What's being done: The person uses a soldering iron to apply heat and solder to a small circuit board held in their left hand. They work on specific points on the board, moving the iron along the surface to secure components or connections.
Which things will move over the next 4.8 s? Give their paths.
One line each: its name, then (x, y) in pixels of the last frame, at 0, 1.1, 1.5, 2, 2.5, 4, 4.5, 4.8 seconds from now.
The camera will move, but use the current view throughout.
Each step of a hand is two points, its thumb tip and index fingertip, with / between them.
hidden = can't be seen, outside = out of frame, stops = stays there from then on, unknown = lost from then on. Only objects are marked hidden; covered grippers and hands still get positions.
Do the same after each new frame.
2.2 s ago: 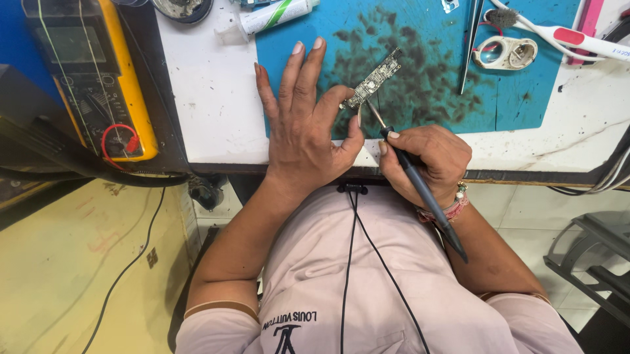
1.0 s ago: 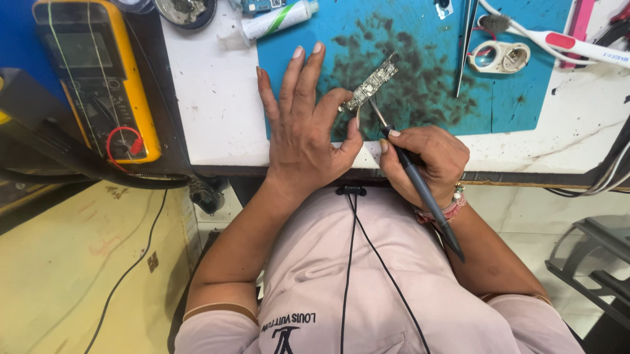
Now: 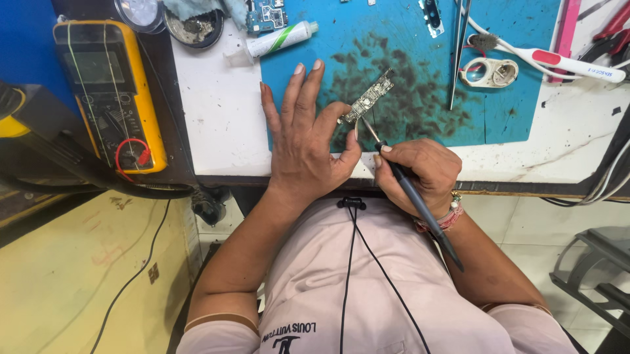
grey-handled soldering iron: (403, 181) (406, 174) (407, 173) (407, 172) (406, 172) (407, 172) (409, 171) (414, 168)
right hand: (379, 157)/(389, 153) (383, 151)/(393, 146) (384, 149)/(394, 144) (385, 150)/(395, 145) (384, 150)/(394, 145) (384, 149)/(395, 144) (388, 146)/(398, 141) (392, 144)/(404, 138)

